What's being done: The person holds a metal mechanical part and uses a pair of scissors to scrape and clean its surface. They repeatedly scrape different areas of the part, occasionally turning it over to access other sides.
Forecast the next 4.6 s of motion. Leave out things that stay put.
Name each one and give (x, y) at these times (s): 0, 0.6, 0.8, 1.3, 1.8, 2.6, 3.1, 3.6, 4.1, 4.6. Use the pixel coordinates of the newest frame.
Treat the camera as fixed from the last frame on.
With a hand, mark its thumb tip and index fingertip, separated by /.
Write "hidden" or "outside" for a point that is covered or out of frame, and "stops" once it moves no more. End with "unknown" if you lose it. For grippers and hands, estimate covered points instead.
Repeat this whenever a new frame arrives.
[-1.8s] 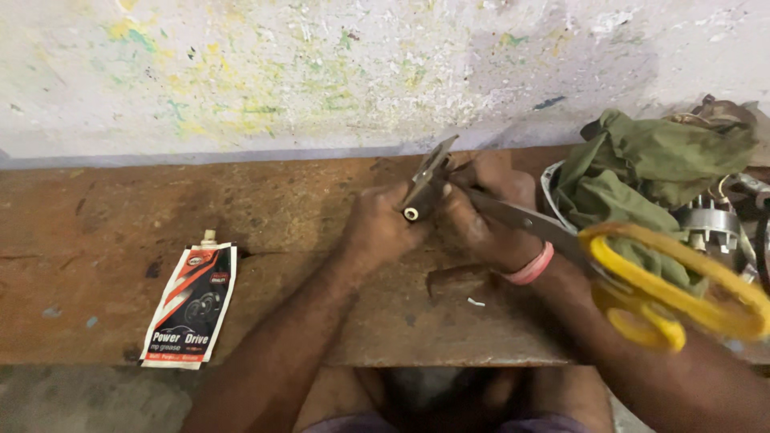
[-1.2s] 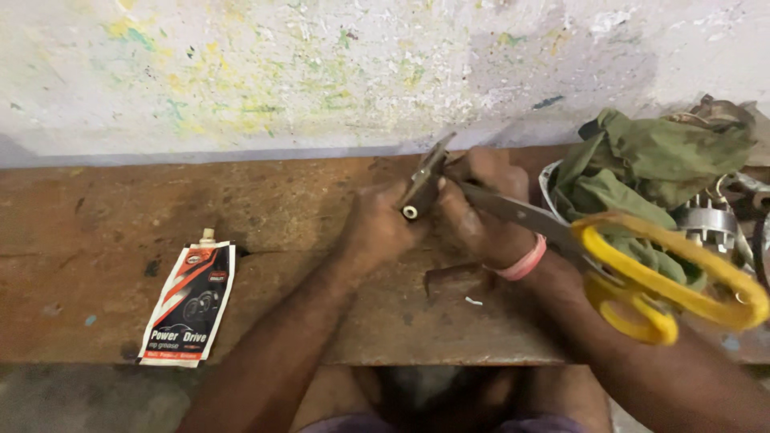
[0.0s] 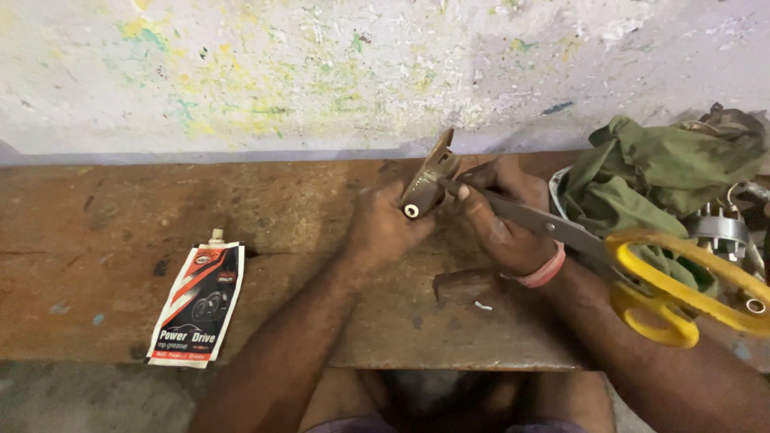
rusty metal mechanical part: (430, 179) (431, 187) (434, 185) (429, 184) (432, 180) (417, 169) (414, 167) (423, 175) (422, 174) (438, 193)
yellow-handled scissors: (598, 250) (583, 251) (604, 239) (595, 215) (617, 157) (491, 160) (466, 146) stops
brown sandpaper piece with green back: (467, 284) (467, 284) (467, 284) (467, 284) (467, 284) (467, 284) (467, 284) (453, 286) (460, 262) (473, 159)
left hand: (437, 218)/(426, 187) (434, 216)/(421, 201) (433, 221)/(419, 204) (432, 222)/(425, 199) (436, 213)/(418, 188) (430, 208)/(412, 185) (428, 207)/(414, 174) (432, 214)/(419, 192) (434, 213)/(421, 188) (443, 230)/(429, 207)
right hand: (464, 187)/(476, 187) (454, 186)/(465, 184) (451, 182)/(462, 183) (456, 179)/(467, 184) (473, 184)/(486, 188) (496, 189)/(499, 161) (461, 277)/(462, 250) (456, 292)/(450, 284) (469, 283)/(463, 268) (475, 173)/(475, 164)

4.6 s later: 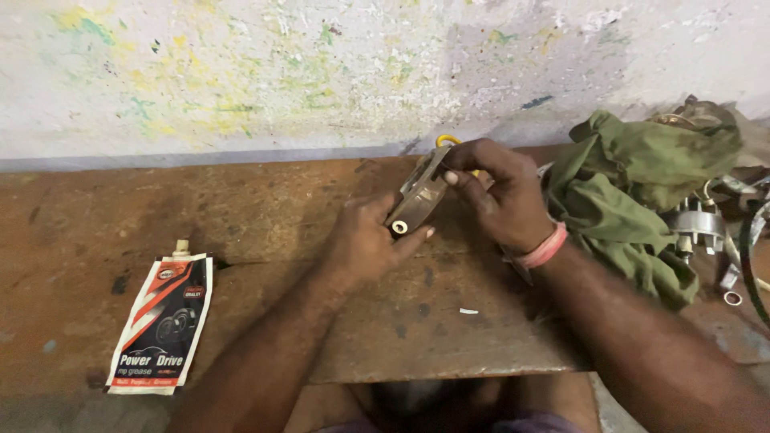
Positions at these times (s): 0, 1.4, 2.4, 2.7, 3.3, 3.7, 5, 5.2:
rusty metal mechanical part: (420, 196) (415, 196) (407, 198) (407, 196) (417, 191) (413, 192) (390, 175) (394, 175)
yellow-handled scissors: (469, 171) (469, 171) (469, 171) (469, 171) (469, 171) (469, 171) (482, 165) (643, 99)
brown sandpaper piece with green back: (455, 161) hidden hidden hidden hidden hidden (429, 271) (429, 271)
left hand: (426, 234)/(411, 210) (420, 225)/(400, 213) (417, 226)/(397, 216) (418, 230)/(397, 215) (419, 226)/(394, 217) (415, 225)/(388, 216) (404, 210)/(391, 176) (406, 213)/(393, 176)
right hand: (457, 174)/(457, 165) (437, 193)/(432, 178) (436, 205)/(426, 198) (437, 190)/(431, 184) (445, 169)/(442, 166) (445, 169)/(442, 167) (493, 192)/(507, 157) (563, 157)/(551, 142)

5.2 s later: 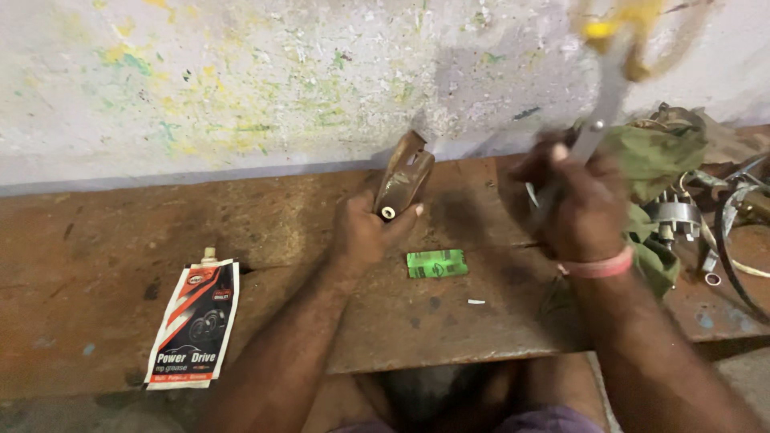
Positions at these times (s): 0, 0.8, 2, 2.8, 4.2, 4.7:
yellow-handled scissors: (608, 96) (477, 213) (556, 221) (553, 230) (550, 225) (543, 228)
left hand: (417, 210)/(403, 178) (423, 224)/(400, 207) (417, 220)/(400, 194) (415, 221)/(406, 193) (415, 217)/(407, 191) (407, 211)/(400, 196)
right hand: (552, 153)/(541, 141) (515, 185)/(492, 170) (449, 174)/(454, 173) (451, 187)/(453, 178) (425, 193)/(445, 171) (415, 189)/(445, 168)

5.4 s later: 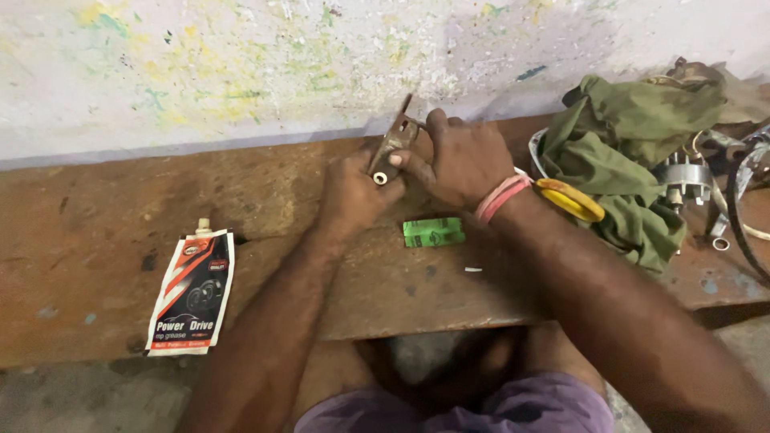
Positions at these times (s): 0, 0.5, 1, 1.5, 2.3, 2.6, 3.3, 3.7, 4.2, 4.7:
right hand: (398, 160)/(441, 129) (402, 162)/(439, 138) (401, 162)/(438, 142) (402, 161)/(440, 146) (400, 163)/(437, 142) (403, 165)/(441, 143) (400, 169)/(434, 148) (404, 164)/(440, 146) (404, 167)/(440, 142) (404, 165)/(434, 140)

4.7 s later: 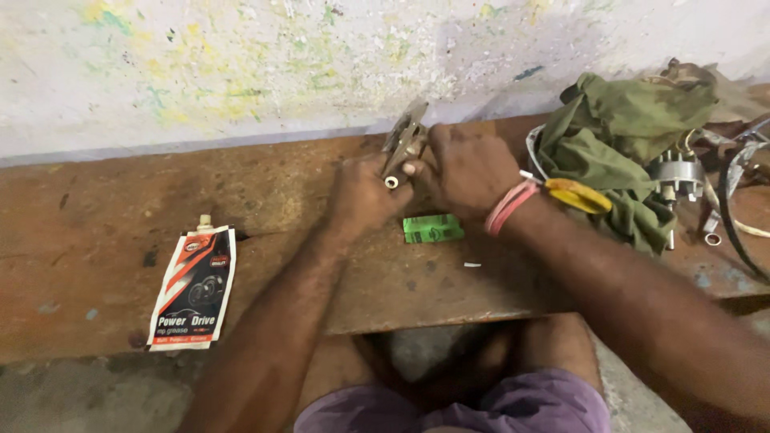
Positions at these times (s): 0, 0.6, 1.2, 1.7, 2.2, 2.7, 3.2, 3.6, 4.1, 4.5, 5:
rusty metal mechanical part: (405, 144) (406, 144) (407, 142) (414, 144) (404, 138) (409, 149) (409, 149) (410, 146) (417, 152) stops
yellow-handled scissors: (544, 184) (549, 186) (561, 189) (573, 194) (561, 147) stops
brown sandpaper piece with green back: (433, 229) (433, 229) (433, 229) (433, 229) (423, 224) (460, 169) (483, 99) (484, 112) (447, 132) (444, 130) (453, 147)
left hand: (410, 182)/(401, 163) (409, 183)/(402, 164) (410, 177)/(402, 161) (412, 183)/(398, 161) (412, 171)/(395, 155) (418, 184)/(391, 175) (417, 184)/(400, 169) (419, 182)/(405, 164) (426, 191)/(411, 177) stops
right hand: (409, 162)/(439, 138) (406, 165)/(437, 145) (413, 163)/(438, 155) (459, 168)/(467, 161) (431, 232)/(426, 201) (461, 168)/(455, 163) (505, 133)/(471, 85) (492, 119)/(482, 139) (453, 149)/(450, 128) (455, 143)/(442, 133) (457, 133)/(450, 126)

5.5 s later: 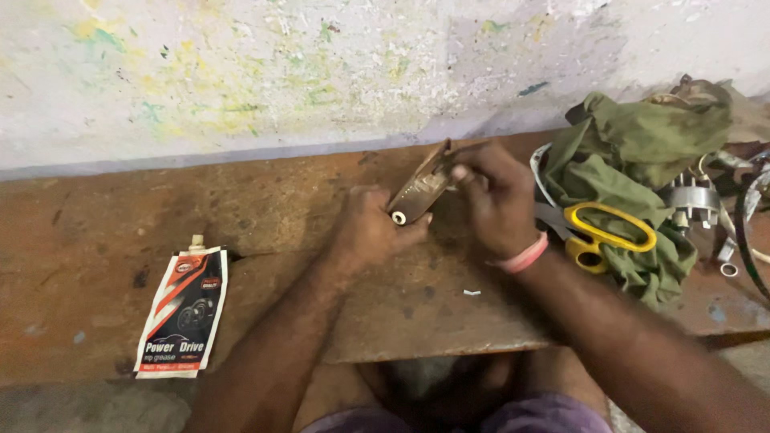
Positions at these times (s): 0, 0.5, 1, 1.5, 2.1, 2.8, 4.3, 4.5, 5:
brown sandpaper piece with green back: (452, 176) (450, 166) (452, 161) (457, 175) (449, 158) (460, 175) (453, 161) (463, 177) hidden
right hand: (455, 166)/(451, 162) (441, 205)/(424, 210) (452, 190)/(447, 187) (460, 166)/(451, 161) (442, 198)/(443, 197) (459, 162)/(450, 163) (438, 211)/(438, 200) (464, 165)/(458, 163) (450, 189)/(447, 183)

